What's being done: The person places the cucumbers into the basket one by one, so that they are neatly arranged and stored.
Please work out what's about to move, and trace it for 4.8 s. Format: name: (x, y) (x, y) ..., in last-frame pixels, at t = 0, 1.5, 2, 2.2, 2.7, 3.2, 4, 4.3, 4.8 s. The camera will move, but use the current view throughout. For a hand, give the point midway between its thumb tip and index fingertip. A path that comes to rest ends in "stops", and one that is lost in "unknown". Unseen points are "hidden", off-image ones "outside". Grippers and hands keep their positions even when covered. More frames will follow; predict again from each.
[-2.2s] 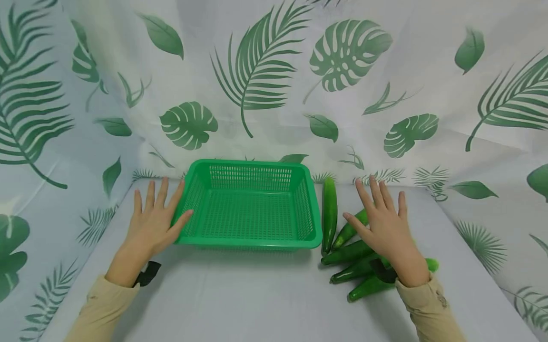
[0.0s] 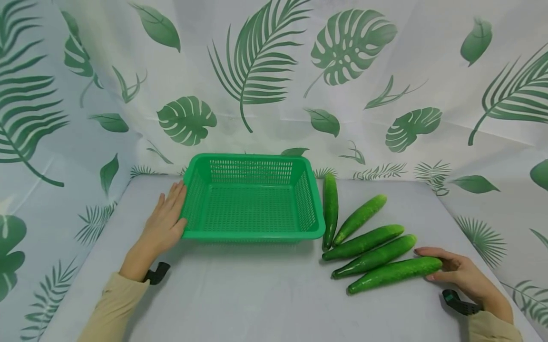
green cucumber: (395, 273) (407, 192) (337, 132) (304, 124) (261, 149) (249, 170) (249, 184) stops
right hand: (429, 262) (459, 196) (390, 141) (355, 132) (302, 149) (285, 168) (288, 181) (291, 170) (333, 144)

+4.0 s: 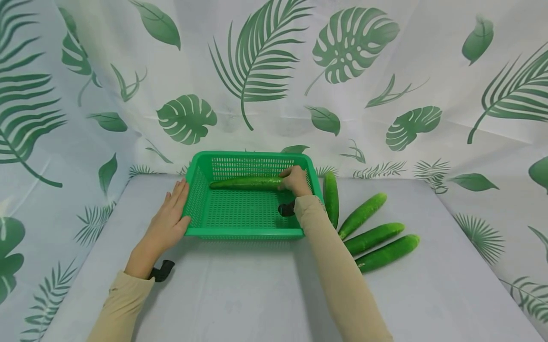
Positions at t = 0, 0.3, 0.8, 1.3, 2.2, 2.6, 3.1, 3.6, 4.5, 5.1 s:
green cucumber: (381, 256) (381, 256) (381, 256) (381, 256) (381, 256) (385, 259) (384, 260) (387, 264) (389, 256) (399, 224)
green cucumber: (366, 239) (366, 239) (366, 239) (366, 239) (366, 239) (366, 239) (372, 249) (375, 251) stops
right hand: (288, 180) (292, 169) (335, 143) (421, 149) (417, 223) (413, 236) (415, 242) (414, 249) (425, 249) (439, 225)

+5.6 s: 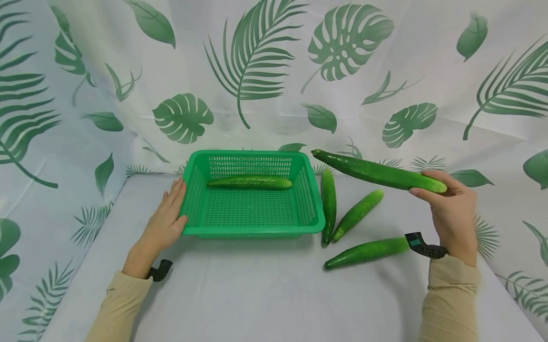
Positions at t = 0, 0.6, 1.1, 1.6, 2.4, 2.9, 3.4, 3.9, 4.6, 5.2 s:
green cucumber: (379, 174) (319, 140) (261, 158) (248, 184) (248, 192) (253, 190) stops
right hand: (425, 181) (361, 142) (298, 153) (278, 173) (280, 183) (306, 160) (375, 152) (417, 192) (405, 237) (403, 246)

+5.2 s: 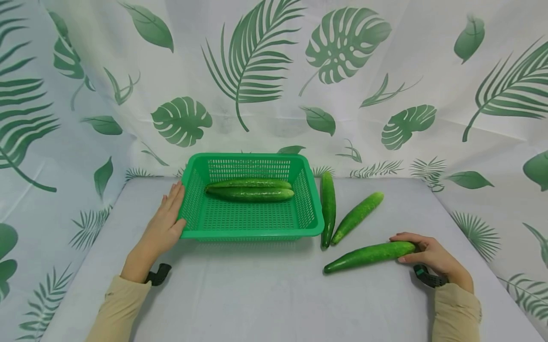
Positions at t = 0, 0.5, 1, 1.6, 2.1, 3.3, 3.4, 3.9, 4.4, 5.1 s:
green cucumber: (371, 255) (372, 253) (379, 242) (387, 201) (338, 162) (246, 188) (245, 193) (243, 204) (247, 211) (248, 211)
right hand: (402, 248) (407, 247) (417, 237) (425, 200) (383, 162) (278, 180) (277, 184) (280, 199) (282, 201) (326, 156)

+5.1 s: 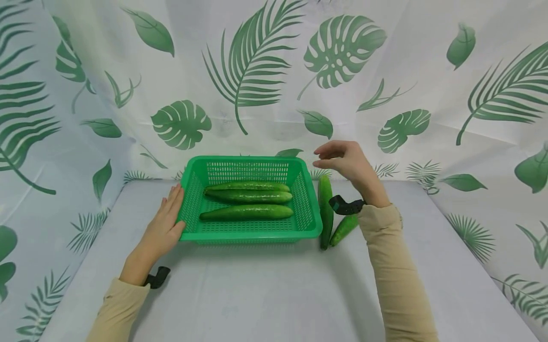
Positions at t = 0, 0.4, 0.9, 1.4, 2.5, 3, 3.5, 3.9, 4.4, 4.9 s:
green cucumber: (348, 226) (348, 226) (348, 226) (354, 220) (367, 233) (374, 233) (391, 227) (392, 205) (362, 174) (309, 167)
right hand: (324, 159) (385, 149) (387, 192) (381, 206) (399, 234) (407, 234) (429, 231) (430, 214) (402, 186) (350, 175)

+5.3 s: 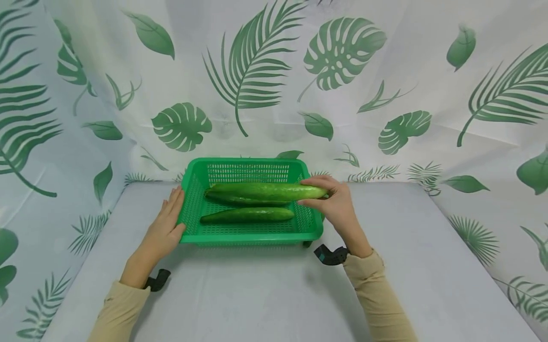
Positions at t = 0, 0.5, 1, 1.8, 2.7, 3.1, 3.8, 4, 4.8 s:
green cucumber: (270, 192) (253, 221) (247, 227) stops
green cucumber: (307, 243) (307, 243) (307, 243) (307, 243) (307, 243) (323, 205) (342, 235) (354, 238) (359, 239)
right hand: (309, 191) (285, 216) (283, 223) (291, 212) (341, 174) (339, 189) (374, 224) (385, 233) (393, 238)

